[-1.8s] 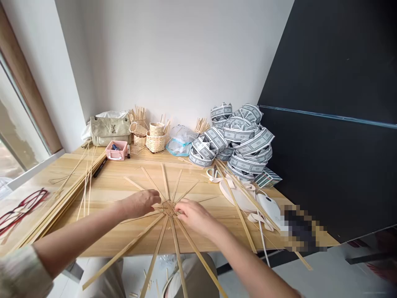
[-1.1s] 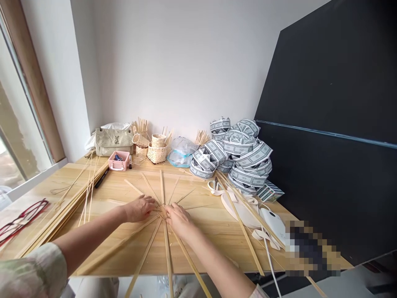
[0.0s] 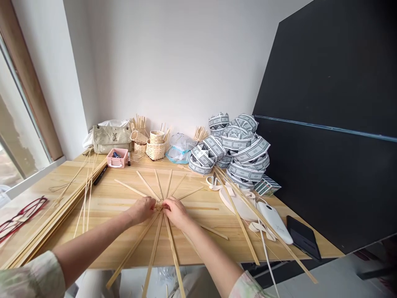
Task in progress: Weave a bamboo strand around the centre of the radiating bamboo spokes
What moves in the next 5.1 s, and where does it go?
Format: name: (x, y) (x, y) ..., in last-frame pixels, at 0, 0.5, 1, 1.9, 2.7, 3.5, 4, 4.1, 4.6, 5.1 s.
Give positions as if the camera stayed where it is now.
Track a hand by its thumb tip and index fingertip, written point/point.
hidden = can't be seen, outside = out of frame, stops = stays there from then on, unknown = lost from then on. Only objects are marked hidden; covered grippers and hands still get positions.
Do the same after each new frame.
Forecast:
thin straight bamboo strand: (85, 197) (85, 197) (82, 191) hidden (155, 200) (147, 216) (141, 221) (140, 220) (164, 194) (157, 196)
left hand: (150, 210)/(151, 212) (141, 213)/(144, 210) (84, 198)/(87, 204) unknown
right hand: (166, 208)/(162, 206) (162, 213)/(160, 216) (163, 216)/(161, 216) (164, 217)/(161, 216) (172, 179)/(162, 175) (174, 223)/(173, 221) (169, 228)/(169, 222) (169, 224)/(169, 223) (173, 207)/(168, 207) (162, 200)/(157, 198)

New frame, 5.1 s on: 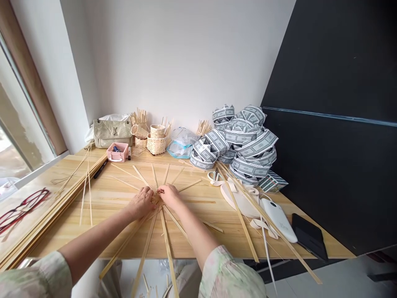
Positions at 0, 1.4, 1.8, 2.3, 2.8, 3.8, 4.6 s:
thin straight bamboo strand: (155, 190) (164, 192) (167, 196) stops
left hand: (156, 206)/(154, 198) (152, 196)/(158, 193) (159, 203)/(161, 194) (158, 202)/(162, 194) (157, 210)/(156, 212) (154, 211)/(158, 210) (157, 210)/(160, 210)
right hand: (161, 194)/(156, 193) (170, 192)/(166, 192) (171, 199)/(167, 198) (169, 200)/(167, 198) (171, 204)/(168, 201) stops

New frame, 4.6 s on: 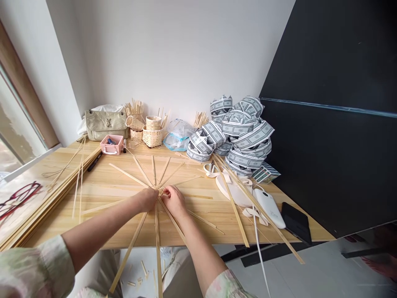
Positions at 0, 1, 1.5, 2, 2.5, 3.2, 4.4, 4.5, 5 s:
thin straight bamboo strand: (162, 190) (161, 188) (160, 191) (186, 183) (195, 200) stops
left hand: (153, 201)/(156, 201) (157, 200)/(156, 204) (157, 202)/(156, 206) (149, 203)/(148, 207) (153, 200)/(149, 205) (157, 196)/(163, 189) (152, 204)/(162, 188) (153, 200)/(160, 185) (155, 204)/(151, 204)
right hand: (165, 196)/(164, 194) (163, 196)/(161, 190) (164, 196)/(162, 189) (183, 186)/(176, 181) (158, 204)/(154, 202) (155, 196)/(151, 202) (146, 205)/(145, 209) (148, 203)/(145, 203) (165, 200)/(160, 198)

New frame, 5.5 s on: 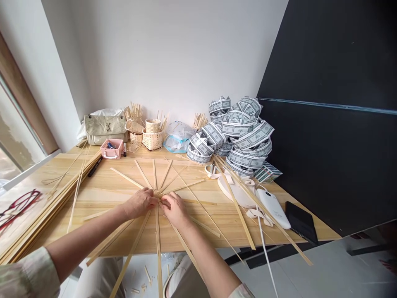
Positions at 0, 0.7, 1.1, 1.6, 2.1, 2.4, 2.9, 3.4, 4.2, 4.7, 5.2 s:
thin straight bamboo strand: (202, 205) (202, 205) (202, 205) (202, 205) (192, 189) (186, 180) (154, 188) (78, 186) (74, 190) stops
thin flexible bamboo weaving strand: hidden hidden hidden hidden hidden hidden hidden hidden (132, 202) (181, 193) (173, 203)
left hand: (153, 202)/(152, 207) (152, 200)/(152, 206) (148, 199)/(150, 205) (144, 198)/(147, 203) (144, 196)/(148, 200) (146, 191)/(147, 194) (158, 194)/(158, 196) (94, 208)/(93, 212) (134, 193)/(139, 197) (142, 180)/(146, 180) (159, 210)/(165, 196)
right hand: (163, 203)/(161, 201) (161, 204)/(161, 201) (161, 203)/(160, 201) (173, 196)/(172, 195) unknown

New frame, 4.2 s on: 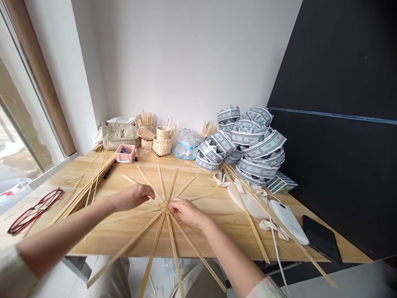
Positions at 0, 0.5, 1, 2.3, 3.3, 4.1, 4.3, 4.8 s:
radial bamboo spoke base: (166, 206) (166, 206) (170, 204) (172, 202) (173, 203) (172, 199) stops
thin flexible bamboo weaving strand: (146, 204) (192, 199) (184, 208) (191, 203) (192, 202) (188, 205) stops
left hand: (148, 196)/(152, 200) (154, 184)/(158, 184) (170, 215)/(176, 201) (177, 211)/(178, 201) (179, 210)/(181, 207) (179, 207)/(181, 202) stops
right hand: (179, 212)/(175, 216) (210, 202)/(204, 205) (184, 209)/(185, 210) (179, 207)/(179, 211) (182, 204)/(181, 209) (190, 209)/(189, 206) (186, 209)/(187, 204) (189, 201)/(188, 201)

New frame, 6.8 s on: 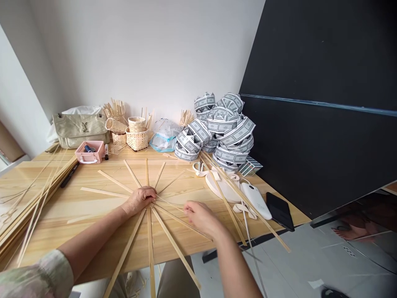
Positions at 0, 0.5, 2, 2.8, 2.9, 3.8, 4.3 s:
thin flexible bamboo weaving strand: (177, 205) (178, 204) (170, 200) (172, 195) (172, 194) (167, 195) (170, 199)
left hand: (154, 197)/(155, 200) (153, 194)/(153, 198) (158, 193)/(158, 196) (158, 187)/(157, 191) (157, 186)/(157, 191) (155, 183)/(152, 188) (154, 185)/(153, 191)
right hand: (187, 211)/(185, 216) (184, 209)/(182, 212) (176, 205)/(170, 202) (176, 200)/(169, 196) (176, 198)/(169, 191) (168, 197)/(164, 195) (167, 200)/(160, 196)

